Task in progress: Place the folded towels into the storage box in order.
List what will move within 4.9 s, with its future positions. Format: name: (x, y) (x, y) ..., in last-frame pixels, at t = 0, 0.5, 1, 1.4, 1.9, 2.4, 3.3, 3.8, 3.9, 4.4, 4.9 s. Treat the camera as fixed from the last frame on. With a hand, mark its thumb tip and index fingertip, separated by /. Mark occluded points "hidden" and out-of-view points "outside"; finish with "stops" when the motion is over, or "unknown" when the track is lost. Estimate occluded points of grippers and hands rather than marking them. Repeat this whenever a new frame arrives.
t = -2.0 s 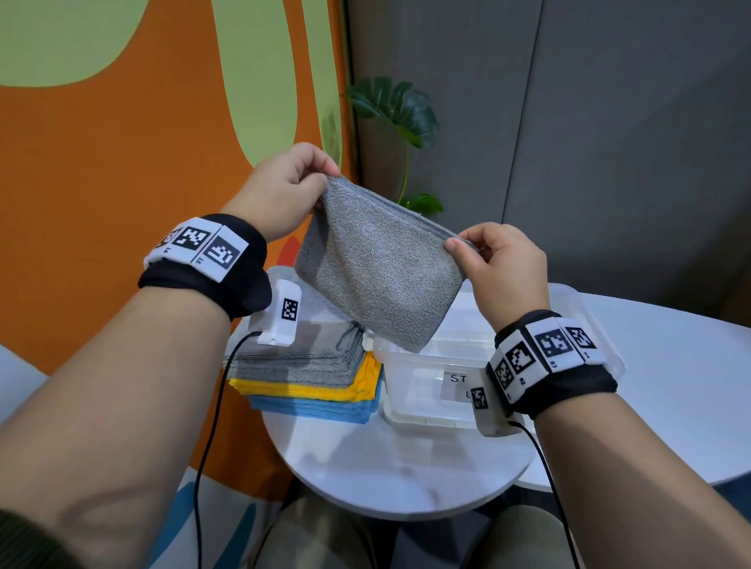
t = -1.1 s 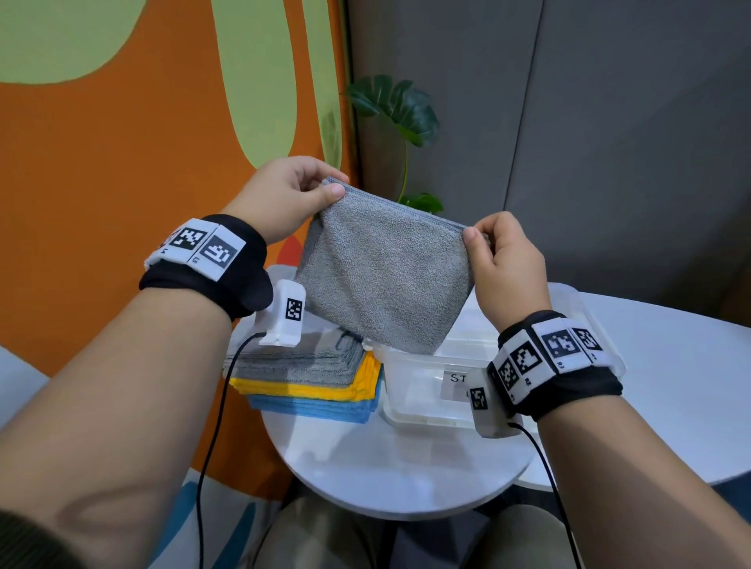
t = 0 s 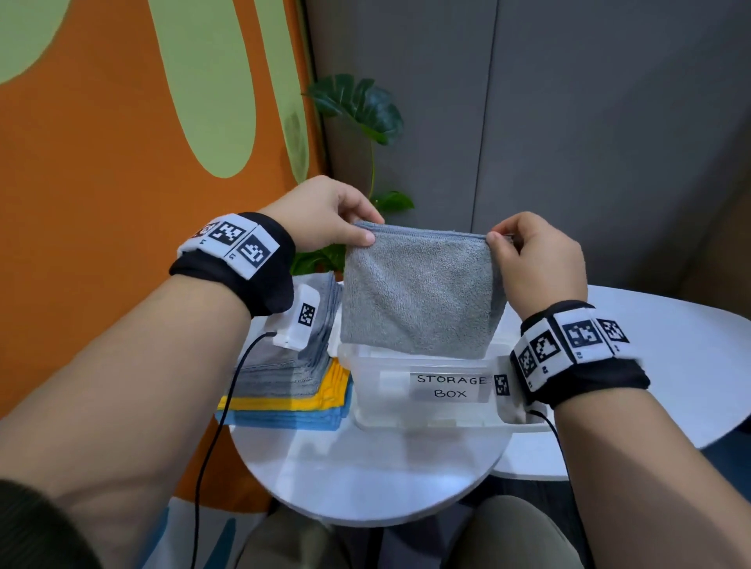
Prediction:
grey folded towel: (419, 291) (454, 329) (444, 355) (440, 364) (440, 364) (440, 364) (437, 366) (447, 372) (445, 373) (440, 379) (436, 389)
clear plastic storage box: (446, 375) (446, 375) (446, 375) (446, 375) (441, 356) (451, 353) (460, 359) (458, 358) (459, 357) (465, 356) (465, 356)
left hand: (376, 238)/(382, 224) (405, 283)/(405, 280) (409, 304)/(400, 298) (394, 282)/(386, 272) (360, 287)/(361, 287) (368, 287)/(366, 279) (369, 288)/(368, 282) (366, 288)/(363, 280) (369, 288)/(368, 279) stops
right hand: (497, 229)/(496, 234) (520, 271)/(520, 279) (540, 285)/(541, 283) (542, 322)/(543, 315) (561, 327)/(548, 311) (504, 293)/(506, 287) (490, 335)/(499, 334) (478, 331)/(484, 322) (453, 353)/(462, 334) (438, 367)/(430, 351) (423, 362)/(391, 339)

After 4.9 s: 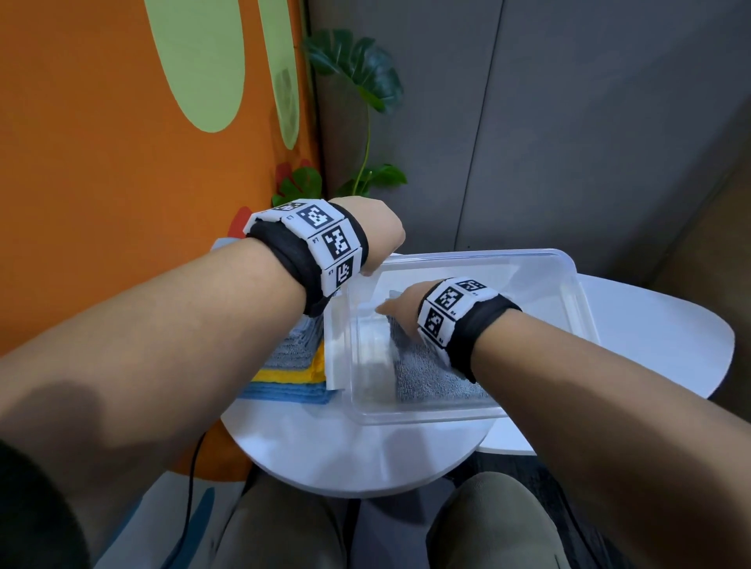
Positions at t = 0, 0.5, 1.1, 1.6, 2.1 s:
grey folded towel: (429, 366) (456, 353) (439, 366) (438, 352) (438, 351)
right hand: (419, 339)/(386, 314) (390, 323)/(387, 319) (437, 367)/(438, 341) (455, 289)/(454, 305) (462, 304)/(462, 313)

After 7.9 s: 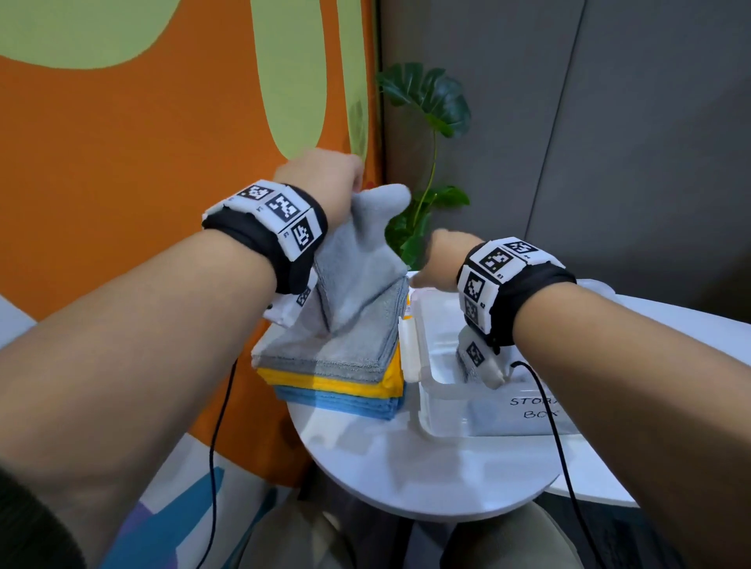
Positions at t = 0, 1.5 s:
grey folded towel: (356, 260) (541, 327)
left hand: (330, 187)/(346, 188) (519, 288)/(519, 279)
right hand: (409, 279)/(433, 269) (612, 303)/(631, 308)

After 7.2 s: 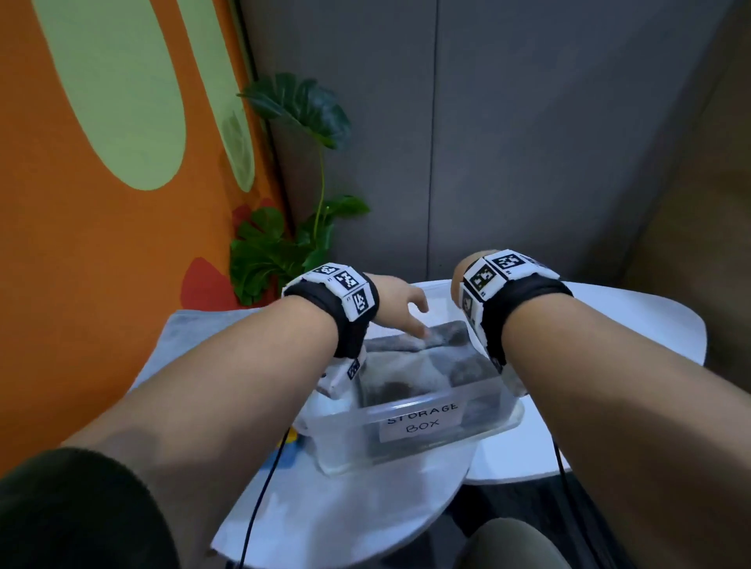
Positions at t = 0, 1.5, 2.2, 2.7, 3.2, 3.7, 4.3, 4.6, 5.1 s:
grey folded towel: (199, 334) (197, 347) (280, 254) (384, 306) (422, 345) (438, 363) (447, 359) (432, 361) (420, 368)
left hand: (429, 333)/(424, 309) (143, 300)/(140, 309) (240, 181)/(257, 167) (358, 240)/(362, 224) (396, 313)/(404, 294) (417, 371)/(433, 335) (412, 389)/(445, 359) (393, 391)/(379, 365) (404, 352)/(392, 331)
right hand: (469, 304)/(470, 303) (283, 319)/(296, 311) (350, 209)/(359, 203) (437, 248)/(435, 251) (465, 314)/(474, 306) (475, 327)/(479, 319) (476, 325)/(477, 321) (471, 321)/(475, 317) (468, 321)/(472, 313)

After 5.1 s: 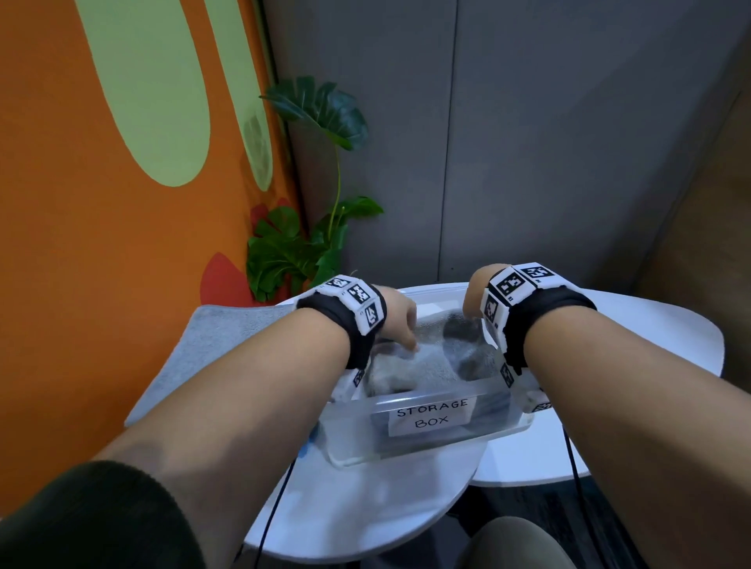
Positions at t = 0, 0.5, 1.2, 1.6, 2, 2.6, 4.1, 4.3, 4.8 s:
grey folded towel: (211, 346) (211, 346) (211, 346) (211, 346) (211, 346) (154, 389) (455, 322) (458, 320) (461, 310)
left hand: (417, 349)/(405, 329) (307, 291)/(298, 279) (189, 385)/(172, 363) (180, 404)/(167, 398) (169, 399)/(153, 403) (181, 312)/(191, 302) (385, 281)/(406, 269) (384, 281)/(404, 273) (373, 265)/(396, 261)
right hand: (481, 320)/(485, 312) (332, 302)/(345, 311) (296, 383)/(301, 372) (308, 356)/(313, 338) (306, 364)/(318, 346) (298, 355)/(313, 348) (517, 264)/(530, 246) (522, 264)/(533, 245) (522, 242)/(522, 225)

